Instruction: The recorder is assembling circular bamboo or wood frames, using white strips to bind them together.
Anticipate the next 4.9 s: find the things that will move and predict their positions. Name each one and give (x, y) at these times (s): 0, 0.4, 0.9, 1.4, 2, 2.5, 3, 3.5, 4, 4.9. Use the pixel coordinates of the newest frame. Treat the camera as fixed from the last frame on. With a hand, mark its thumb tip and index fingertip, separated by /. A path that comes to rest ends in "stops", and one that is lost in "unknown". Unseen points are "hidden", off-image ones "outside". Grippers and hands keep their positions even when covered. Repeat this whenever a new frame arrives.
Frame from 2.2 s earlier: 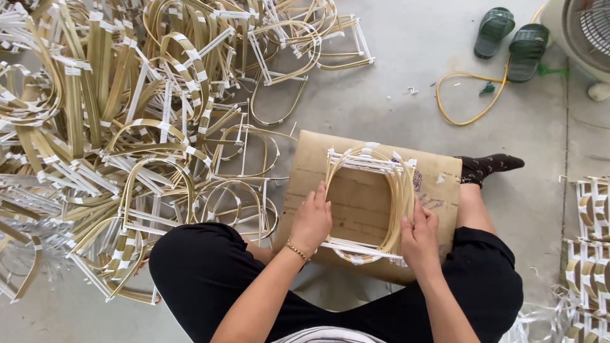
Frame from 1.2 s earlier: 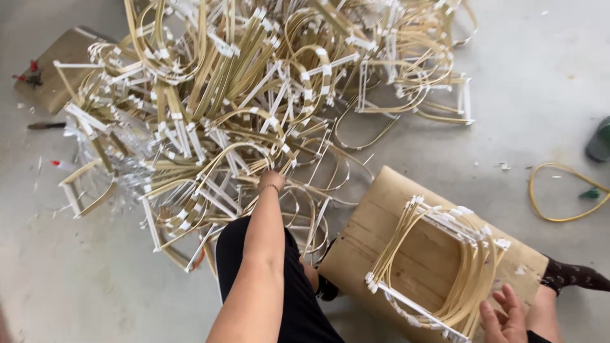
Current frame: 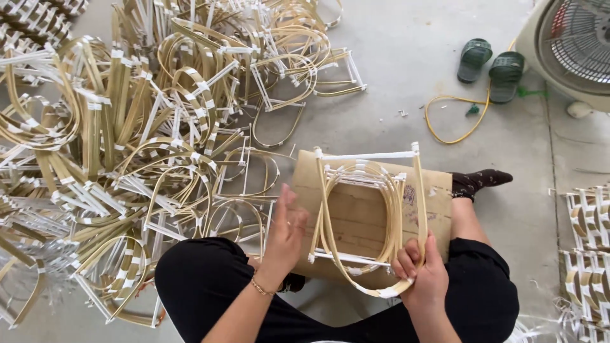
U-shaped bamboo frame with white crossbar: (370, 219) (371, 211) (370, 207) (366, 203) (366, 203) (366, 203) (366, 203) hidden hidden hidden
U-shaped bamboo frame with white crossbar: (181, 205) (181, 205) (181, 205) (181, 205) (155, 156) (291, 201) (374, 201) (367, 209) (351, 213) (351, 213)
U-shaped bamboo frame with white crossbar: hidden hidden hidden hidden hidden (288, 146) (288, 146) (288, 146) (285, 147) (370, 204)
left hand: (311, 217)/(299, 191) (324, 207)/(318, 178) (325, 207)/(320, 182) (307, 183)/(285, 165) (185, 161)/(186, 170) (271, 177)/(277, 185) (322, 213)/(316, 183) (328, 220)/(318, 196) (283, 157)/(281, 146) (307, 215)/(308, 210)
right hand: (433, 237)/(418, 227) (399, 237)/(417, 211) (401, 229)/(414, 205) (424, 230)/(439, 204) (426, 234)/(431, 213) (364, 253)/(374, 210) (432, 230)/(411, 216) (405, 237)/(415, 210) (431, 234)/(443, 209) (471, 220)/(415, 199)

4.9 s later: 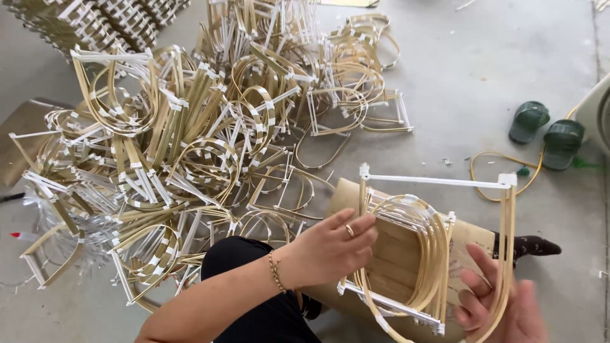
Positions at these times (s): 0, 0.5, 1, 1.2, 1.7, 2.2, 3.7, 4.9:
U-shaped bamboo frame with white crossbar: (434, 252) (456, 259) (412, 249) (403, 251) (400, 253) (422, 288) stops
left hand: (360, 254)/(363, 248) (376, 231)/(370, 205) (366, 233)/(356, 204) (356, 233)/(350, 208) (355, 234)/(350, 210) (343, 226)/(328, 196) (269, 224)/(270, 225) (404, 283)/(399, 288)
right hand: (539, 285)/(472, 253) (524, 311)/(492, 310) (439, 281)/(462, 250) (429, 281)/(454, 253) (425, 284)/(453, 256) (476, 302)/(494, 281) outside (413, 274)/(412, 277)

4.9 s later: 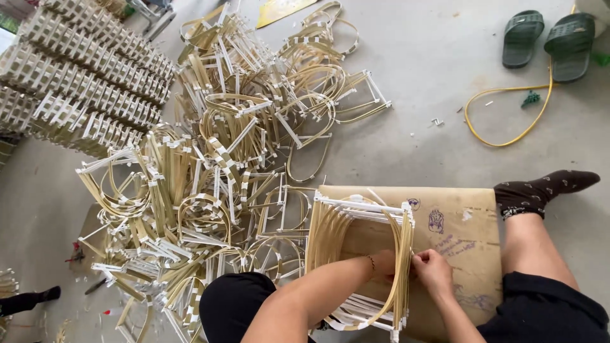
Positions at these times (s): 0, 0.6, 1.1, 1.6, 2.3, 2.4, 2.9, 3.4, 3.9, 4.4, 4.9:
white binding strip: hidden outside (500, 331) (457, 303) (392, 294) (399, 299) (405, 308) (422, 288) (427, 286) (435, 279) (430, 279)
left hand: (414, 268)/(410, 274) (409, 285)/(413, 283) (373, 256)/(371, 255) (352, 270)/(348, 269) (396, 274)/(400, 273) (398, 257)/(407, 275) (409, 276)/(417, 286) (398, 260)/(400, 256) (417, 258)/(414, 269) (430, 279)/(433, 275) (405, 277)/(413, 271)
right hand: (414, 257)/(417, 260) (415, 277)/(415, 273) (425, 274)/(433, 274) (526, 335)/(525, 342) (404, 299)/(404, 293) (410, 302)/(406, 299) (404, 301)/(401, 295) (460, 302)/(456, 295) (470, 272)/(471, 285) (451, 281)/(446, 267) (435, 275)/(437, 267)

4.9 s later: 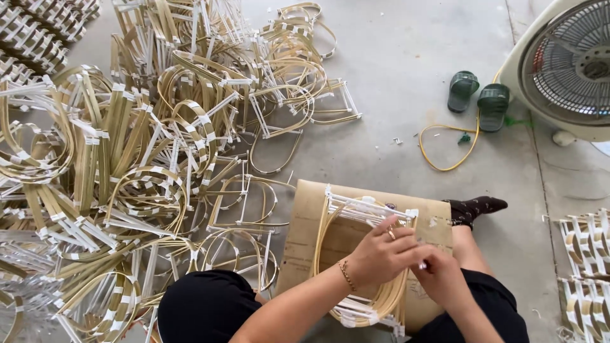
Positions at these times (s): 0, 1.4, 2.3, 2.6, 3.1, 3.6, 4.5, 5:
white binding strip: (421, 263) (409, 256) (404, 242) stops
left hand: (413, 258)/(426, 253) (397, 255)/(392, 253) (296, 194)/(297, 196) (265, 204)/(270, 210) (281, 239)/(284, 238) (295, 233)/(301, 244) (319, 236)/(320, 242) (242, 203)/(243, 202)
right hand: (412, 263)/(414, 256) (417, 263)/(416, 254) outside outside outside outside (330, 241)/(329, 237) (340, 242)/(340, 237)

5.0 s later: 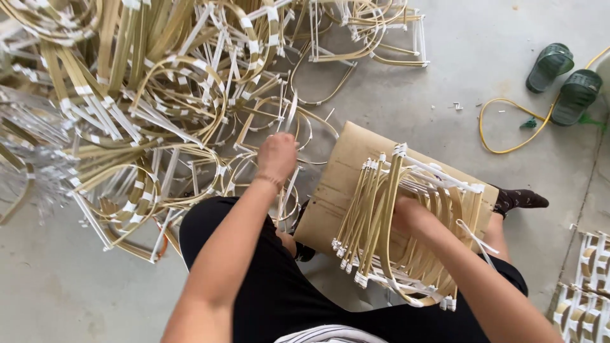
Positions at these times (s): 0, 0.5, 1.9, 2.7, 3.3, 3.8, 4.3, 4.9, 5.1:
white binding strip: (291, 114) (349, 190) (387, 207) (387, 204) (372, 194) (373, 201) (379, 192) (355, 187) (354, 198)
left hand: (293, 144)/(293, 143) (357, 192)/(363, 183) (382, 212)/(386, 207) (378, 214)/(385, 208) (387, 224)/(373, 177) (366, 203)/(367, 196) (367, 183)/(368, 182) (338, 170)/(347, 175) (342, 165)/(344, 172)
right hand: (386, 213)/(386, 207) (380, 216)/(380, 208) (401, 224)/(398, 219) (400, 210)/(390, 210) (383, 193)/(370, 192) (376, 207)/(373, 199) (386, 199)/(387, 191) (387, 178)/(382, 182) (376, 191)/(375, 198)

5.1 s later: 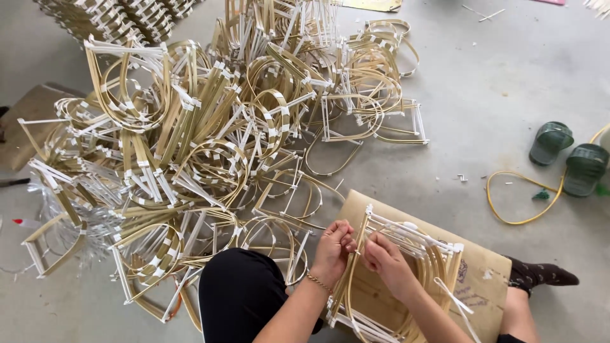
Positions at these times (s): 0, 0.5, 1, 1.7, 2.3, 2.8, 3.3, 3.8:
white binding strip: (356, 251) (371, 238) (365, 241) (358, 250) (364, 253) (360, 250) (357, 253) (365, 252)
left hand: (344, 221)/(346, 227) (371, 249)/(373, 243) (359, 240)/(365, 233) (351, 235)/(351, 228) (357, 257)/(358, 252) (354, 248)/(360, 243) (353, 253)/(354, 250) (348, 252)/(347, 246)
right hand: (374, 243)/(375, 249) (375, 241)/(369, 239) (375, 243)/(370, 240) (366, 250)/(360, 249) (364, 259)/(366, 251) (361, 257)/(364, 253) (361, 256)/(358, 249) (406, 265)/(405, 250)

